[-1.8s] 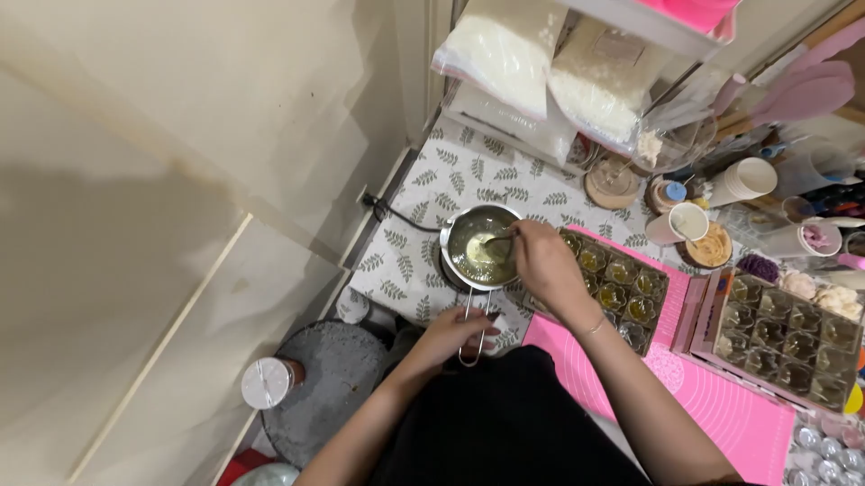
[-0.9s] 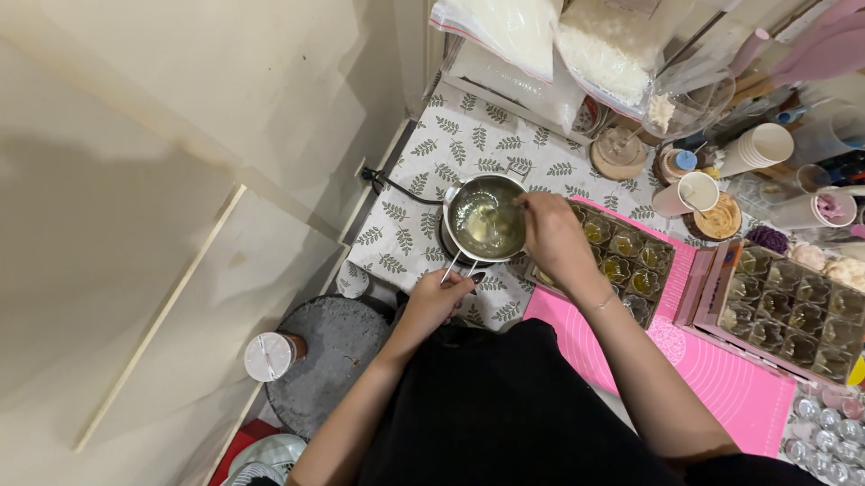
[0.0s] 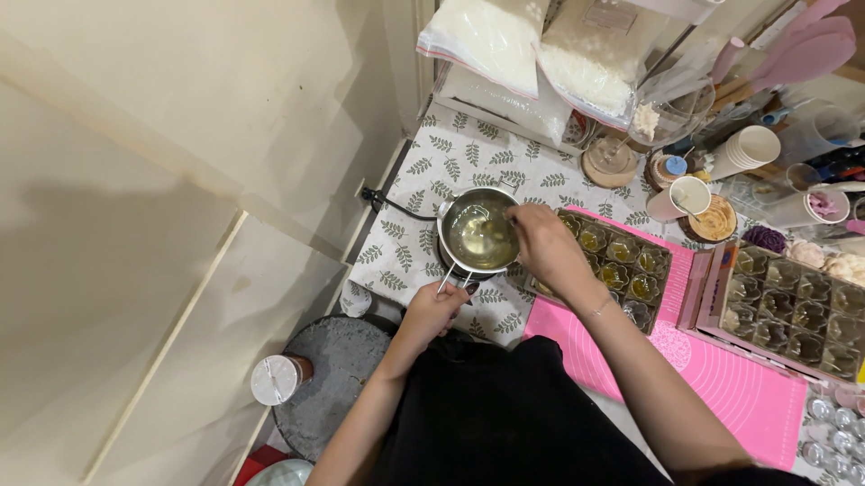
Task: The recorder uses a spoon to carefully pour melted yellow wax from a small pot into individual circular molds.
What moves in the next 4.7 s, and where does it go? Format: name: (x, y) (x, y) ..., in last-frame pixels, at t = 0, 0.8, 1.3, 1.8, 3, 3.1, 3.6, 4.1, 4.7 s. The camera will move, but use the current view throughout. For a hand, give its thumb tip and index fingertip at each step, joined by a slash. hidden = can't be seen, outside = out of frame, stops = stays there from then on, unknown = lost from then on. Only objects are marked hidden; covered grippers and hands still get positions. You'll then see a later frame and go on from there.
metal spoon: (497, 223) (501, 216) (512, 224) (497, 211) (516, 204) (521, 218) (519, 225) (512, 226) (504, 224)
right hand: (519, 226)/(512, 212) (519, 231)/(513, 216) (531, 236)/(525, 216) (511, 222)/(505, 201) (529, 212)/(524, 200) (538, 212)/(534, 208) (534, 218)/(533, 213) (529, 215)/(526, 212) (517, 222)/(513, 215)

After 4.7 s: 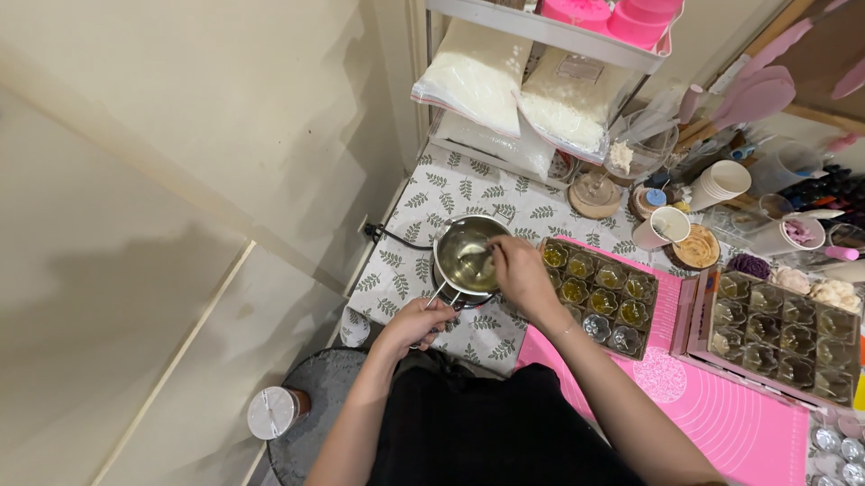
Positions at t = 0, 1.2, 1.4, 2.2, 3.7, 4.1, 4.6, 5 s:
metal spoon: (485, 252) (493, 234) (496, 235) (490, 257) (493, 257) (501, 231) (497, 261) (494, 252)
right hand: (497, 251)/(493, 244) (518, 241)/(506, 230) (518, 236)/(510, 226) (529, 252)/(518, 247) (529, 257)/(518, 248) (537, 246)/(525, 231) (530, 257)/(520, 249) (533, 257)/(519, 247)

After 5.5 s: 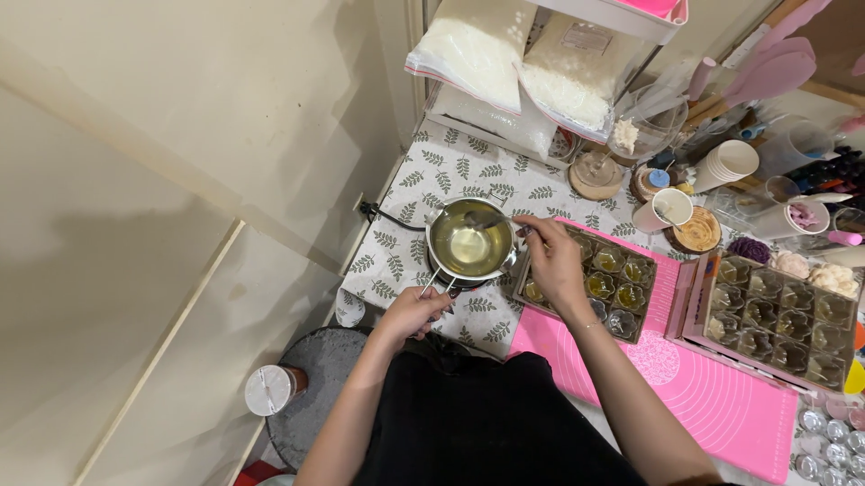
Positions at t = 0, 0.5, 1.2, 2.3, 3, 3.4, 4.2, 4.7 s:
metal spoon: (493, 220) (491, 244) (501, 244) (500, 222) (492, 244) (496, 227) (501, 223) (495, 248)
right hand: (533, 234)/(519, 217) (526, 249)/(511, 241) (533, 250)/(523, 238) (530, 244)/(518, 227) (533, 255)/(519, 241) (522, 248)/(509, 231) (541, 241)/(527, 226) (528, 250)/(515, 241)

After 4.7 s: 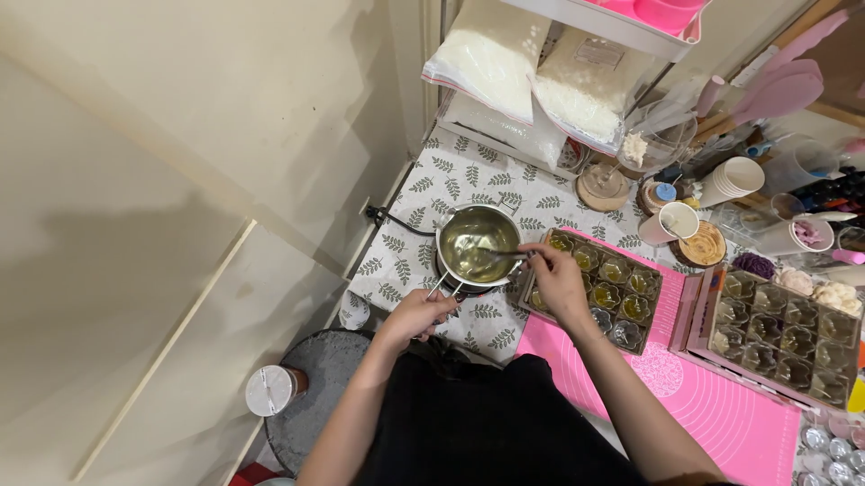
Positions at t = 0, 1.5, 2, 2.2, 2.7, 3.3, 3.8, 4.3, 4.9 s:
metal spoon: (501, 254) (499, 238) (504, 241) (497, 259) (502, 231) (502, 252) (509, 229) (500, 253) (513, 251)

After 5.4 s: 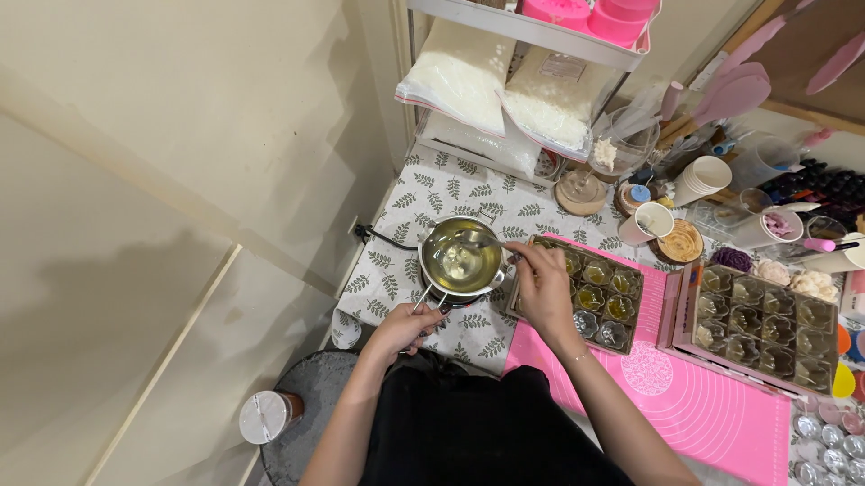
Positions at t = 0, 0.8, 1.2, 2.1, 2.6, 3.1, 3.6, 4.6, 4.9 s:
metal spoon: (485, 240) (489, 251) (488, 249) (483, 243) (479, 267) (485, 244) (480, 270) (481, 271) (488, 241)
right hand: (522, 263)/(508, 247) (531, 263)/(516, 250) (518, 264)/(506, 249) (509, 263)/(499, 246) (513, 271)/(500, 262) (515, 263)/(503, 247) (517, 272)/(502, 264) (516, 275)/(503, 265) (526, 253)/(513, 240)

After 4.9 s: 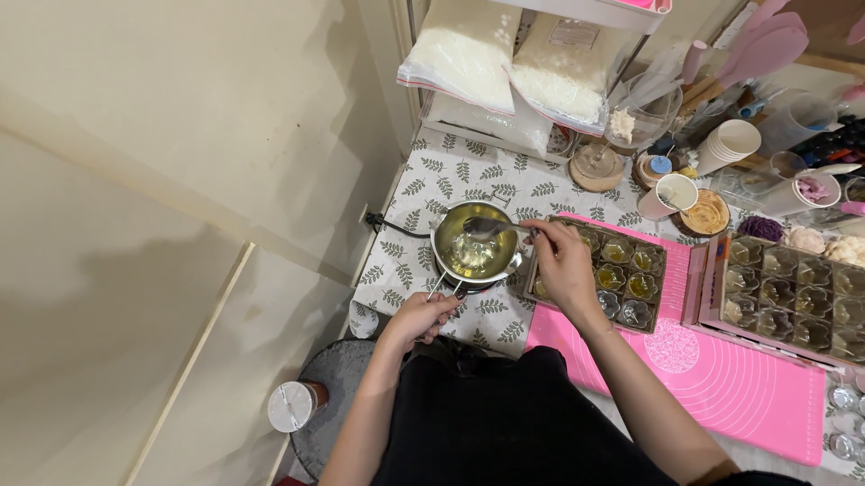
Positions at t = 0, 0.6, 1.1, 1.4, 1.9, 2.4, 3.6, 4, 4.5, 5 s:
metal spoon: (499, 225) (497, 256) (494, 224) (501, 241) (501, 242) (495, 238) stops
right hand: (539, 237)/(524, 224) (533, 260)/(518, 251) (531, 237)/(518, 224) (528, 233)/(518, 227) (535, 239)/(533, 224) (494, 309)/(507, 282) (490, 303)/(492, 282) (484, 303)/(495, 278) (483, 305)/(489, 280) (488, 300)/(498, 275)

